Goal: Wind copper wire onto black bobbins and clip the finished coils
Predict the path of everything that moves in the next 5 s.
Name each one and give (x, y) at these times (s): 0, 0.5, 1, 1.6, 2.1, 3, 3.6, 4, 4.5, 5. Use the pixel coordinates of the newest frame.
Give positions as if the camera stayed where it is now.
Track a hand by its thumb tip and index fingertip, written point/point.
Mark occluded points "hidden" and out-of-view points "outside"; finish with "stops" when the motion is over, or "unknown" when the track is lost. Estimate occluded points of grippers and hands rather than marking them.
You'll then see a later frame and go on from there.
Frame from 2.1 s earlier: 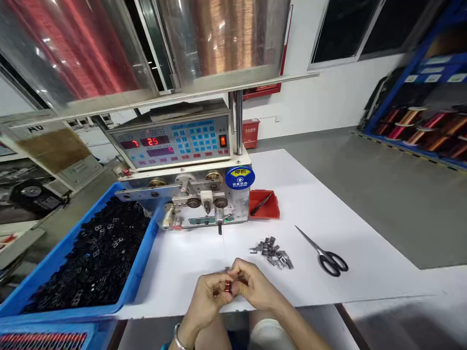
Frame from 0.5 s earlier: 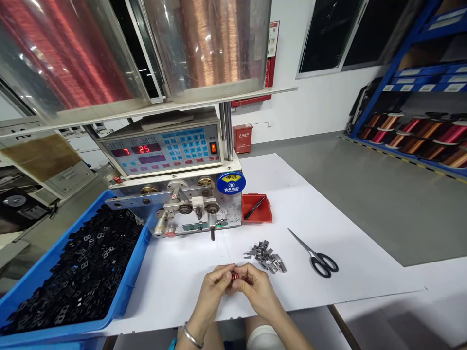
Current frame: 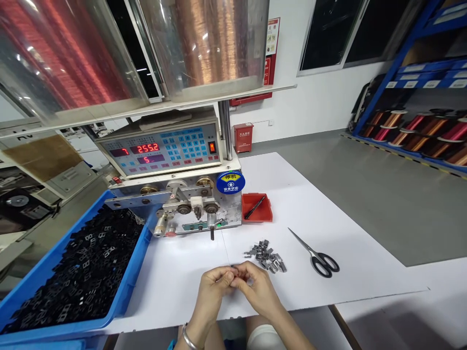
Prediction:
bobbin wound with red wire: (233, 276) (234, 282) (230, 286) (226, 289) (224, 291) (203, 270) (199, 270) stops
black-handled scissors: (315, 256) (315, 256) (309, 249) (314, 246) (281, 285) (306, 251) (309, 253) stops
black bobbin: hidden hidden hidden hidden hidden hidden (122, 257) (121, 258) (204, 289) (207, 282)
left hand: (234, 271)/(236, 272) (234, 269)/(237, 277) (230, 271)/(234, 281) (229, 274)/(232, 284) (228, 276)/(230, 286) (203, 259)/(206, 263) (123, 260)/(127, 253) (124, 258)/(127, 253) (200, 294)/(201, 285) (208, 287)/(207, 278)
right hand: (232, 277)/(234, 277) (249, 251)/(246, 244) (315, 260)/(309, 257) (321, 249)/(319, 253) (287, 299)/(270, 279) (305, 255)/(301, 247) unknown

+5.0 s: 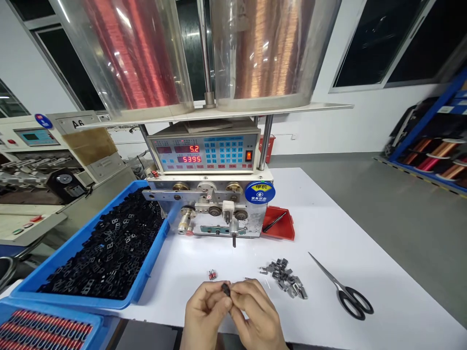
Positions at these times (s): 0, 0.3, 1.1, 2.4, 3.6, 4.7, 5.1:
black bobbin: (226, 290) (231, 256) (233, 238) (234, 241) (231, 242) (235, 237) (235, 238)
small flat metal insert: (234, 285) (234, 285) hidden (261, 243) (232, 251) hidden hidden
left hand: (228, 295)/(224, 285) (234, 261)/(232, 251) (235, 240)/(225, 226) (226, 240)/(221, 229) (236, 241)/(231, 245) (230, 227)/(222, 234) (227, 229)/(221, 236)
right hand: (234, 300)/(227, 306) (246, 241)/(241, 227) (238, 284)/(234, 288) (259, 241)/(259, 242) (233, 247)/(233, 257) (239, 239)/(233, 224) (239, 239)/(232, 224)

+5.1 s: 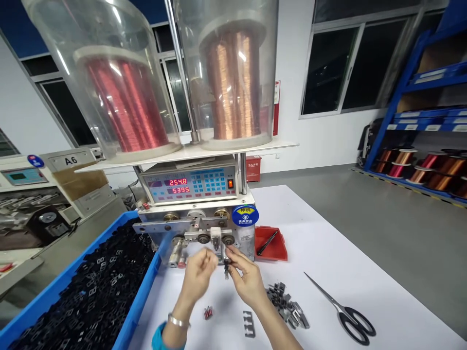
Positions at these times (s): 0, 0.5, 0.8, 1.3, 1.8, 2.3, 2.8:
left hand: (219, 256)/(213, 264) (219, 252)/(213, 259) (220, 260)/(213, 268) (219, 256)/(212, 263) (218, 259)/(210, 267) (217, 251)/(210, 255) (201, 279)/(191, 290)
right hand: (231, 265)/(223, 250) (231, 264)/(224, 250) (232, 265)/(223, 250) (232, 265)/(223, 249) (232, 264)/(223, 249) (232, 263)/(223, 251) (236, 267)/(232, 254)

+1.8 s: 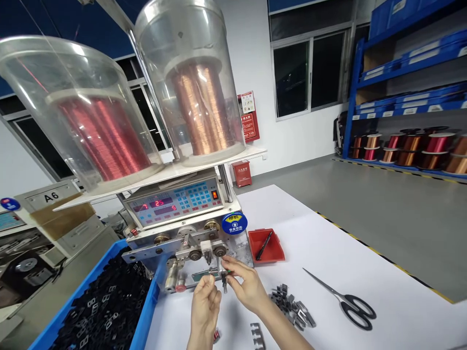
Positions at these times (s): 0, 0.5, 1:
left hand: (215, 274)/(209, 284) (214, 265)/(207, 271) (200, 299)/(192, 314)
right hand: (230, 275)/(219, 262) (229, 275)/(219, 264) (235, 278)/(229, 265)

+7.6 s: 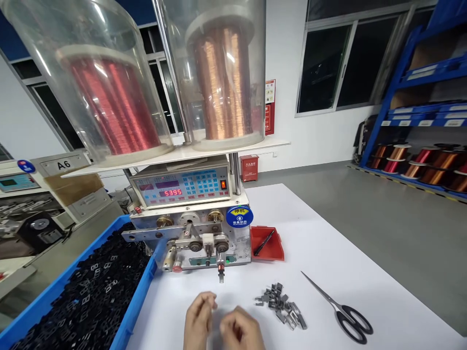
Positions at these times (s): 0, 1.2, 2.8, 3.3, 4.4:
left hand: (213, 296)/(216, 303) (224, 265)/(217, 277) (220, 340)/outside (223, 344)/outside (224, 344)/outside

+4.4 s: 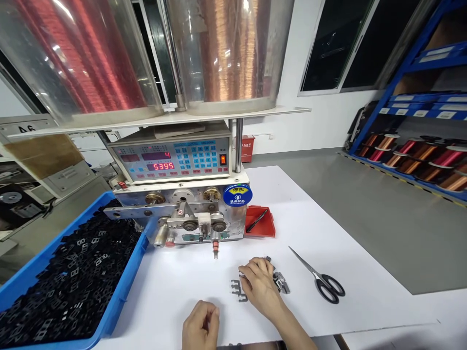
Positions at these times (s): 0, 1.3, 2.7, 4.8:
left hand: (215, 307)/(215, 320) (215, 307)/(215, 321) (216, 308)/(216, 321) (220, 235)/(214, 241)
right hand: (244, 275)/(238, 271) (257, 275)/(245, 274) (249, 285)/(243, 284) unknown

